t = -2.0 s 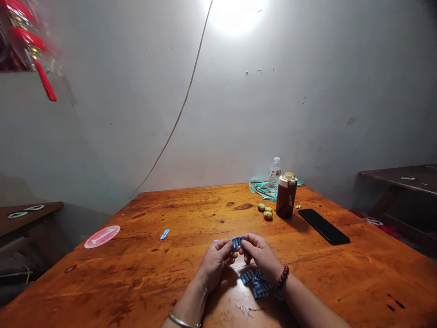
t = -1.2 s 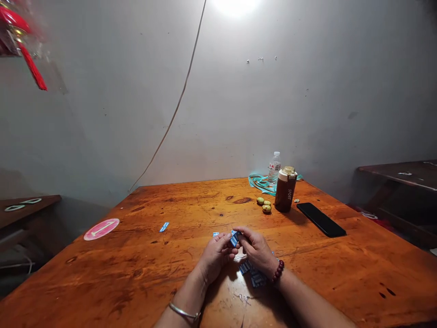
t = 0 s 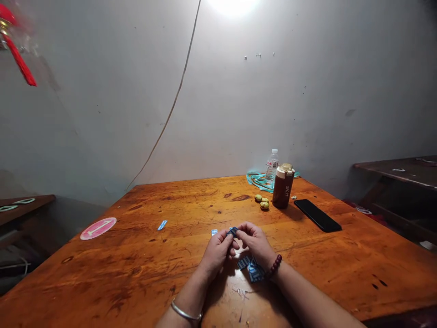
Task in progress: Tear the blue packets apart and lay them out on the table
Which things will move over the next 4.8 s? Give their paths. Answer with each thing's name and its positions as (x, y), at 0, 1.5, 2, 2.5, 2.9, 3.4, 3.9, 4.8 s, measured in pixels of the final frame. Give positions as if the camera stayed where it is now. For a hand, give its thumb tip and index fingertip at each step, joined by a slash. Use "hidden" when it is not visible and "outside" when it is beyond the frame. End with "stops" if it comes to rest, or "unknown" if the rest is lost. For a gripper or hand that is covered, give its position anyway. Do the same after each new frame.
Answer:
small stack of blue packets: (233, 232) (250, 229) stops
small stack of blue packets: hidden hidden hidden (245, 253) (244, 246) (238, 237) stops
left hand: (234, 232)/(237, 238) (233, 233)/(235, 233) (235, 235)/(238, 235) (242, 252)/(246, 258) (242, 248)/(242, 252) (237, 239)/(231, 239) (240, 237)/(238, 240) (241, 242)/(242, 244)
right hand: (236, 230)/(236, 235) (253, 222)/(252, 226) (262, 214)/(257, 214) (253, 259)/(250, 256) (247, 248)/(247, 249) (246, 237)/(250, 235) (239, 242)/(246, 236) (240, 235)/(244, 240)

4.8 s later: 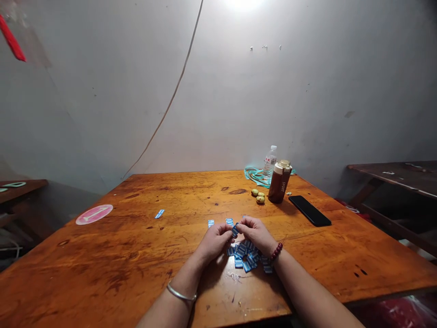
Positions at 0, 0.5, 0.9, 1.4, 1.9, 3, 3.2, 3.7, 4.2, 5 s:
blue packet: hidden hidden (242, 245) (242, 232) (243, 233) (237, 244) (237, 233) hidden hidden hidden
left hand: (237, 233)/(238, 235) (235, 232)/(234, 232) (229, 226)/(227, 227) (230, 226)/(227, 228) (230, 227)/(227, 229) (232, 227)/(228, 229) (231, 227)/(228, 229) (234, 231)/(231, 232) (233, 231)/(229, 230) (232, 225)/(229, 227)
right hand: (236, 226)/(240, 231) (237, 229)/(237, 233) (243, 249)/(244, 247) (242, 233)/(240, 236) (243, 228)/(239, 228) (240, 245)/(243, 245) (239, 234)/(241, 235) (239, 231)/(239, 235) (238, 228)/(242, 230) (236, 226)/(239, 227)

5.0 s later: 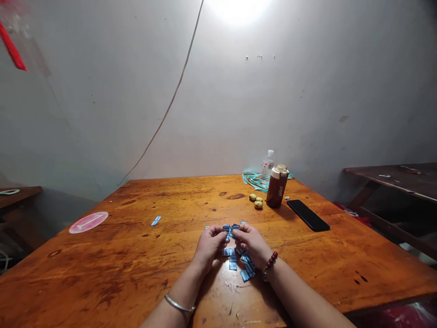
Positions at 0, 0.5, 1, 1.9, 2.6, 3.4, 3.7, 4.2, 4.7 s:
small stack of blue packets: (230, 229) (230, 231) (232, 231) (231, 236) (229, 235) (224, 236) (227, 231) stops
left hand: (230, 231)/(227, 233) (233, 235)/(229, 235) (230, 235)/(233, 234) (228, 231)/(233, 232) (227, 230)/(230, 231) (221, 225)/(228, 238) (226, 226)/(231, 231) (229, 232)/(230, 239) (228, 231)/(228, 237)
right hand: (233, 232)/(237, 232) (231, 234)/(235, 235) (232, 236)/(235, 233) (229, 235)/(232, 235) (232, 234)/(226, 227) (228, 236)/(222, 229) (231, 229)/(224, 228) (228, 242)/(225, 223) (231, 232)/(230, 223)

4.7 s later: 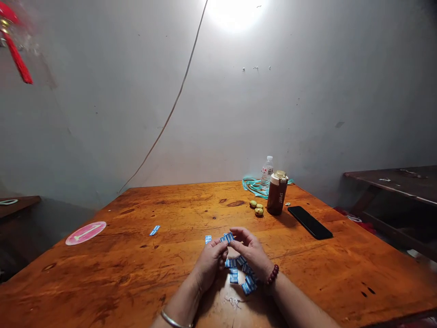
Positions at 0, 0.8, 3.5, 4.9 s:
small stack of blue packets: (227, 239) (231, 239) (207, 265) (208, 264)
right hand: (231, 241)/(230, 231) (237, 234)/(236, 237) (215, 263)/(213, 251) (214, 255)/(214, 255)

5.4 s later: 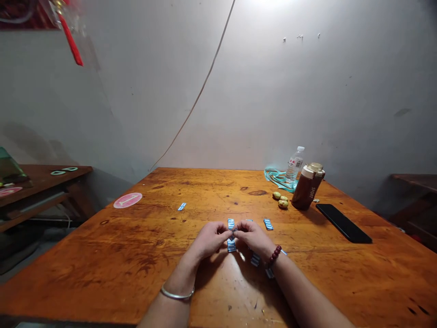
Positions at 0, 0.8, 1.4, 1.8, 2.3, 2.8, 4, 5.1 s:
left hand: (231, 231)/(228, 238) (224, 232)/(220, 240) (223, 240)/(224, 240) (224, 240)/(228, 241) (220, 237)/(224, 238) (223, 241)/(227, 242) (230, 247)/(226, 245) (266, 295)/(263, 274)
right hand: (234, 231)/(234, 233) (234, 232)/(231, 235) (235, 232)/(232, 233) (236, 239)/(234, 239) (239, 239)/(234, 236) (240, 240)/(234, 239) (243, 246)/(236, 243) (276, 218)/(273, 216)

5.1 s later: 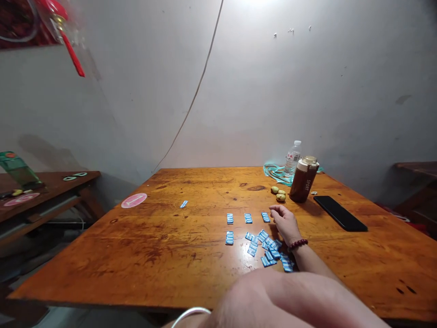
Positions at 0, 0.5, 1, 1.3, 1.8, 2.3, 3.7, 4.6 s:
small stack of blue packets: hidden hidden hidden hidden (254, 236) (249, 220) (235, 210) (243, 218)
right hand: (272, 211)/(269, 209) (269, 212)/(266, 212) (269, 214)/(267, 215) (263, 238)/(263, 228) (268, 228)/(267, 229) (257, 230)/(255, 225) (257, 248)/(255, 237) (245, 219)/(248, 223)

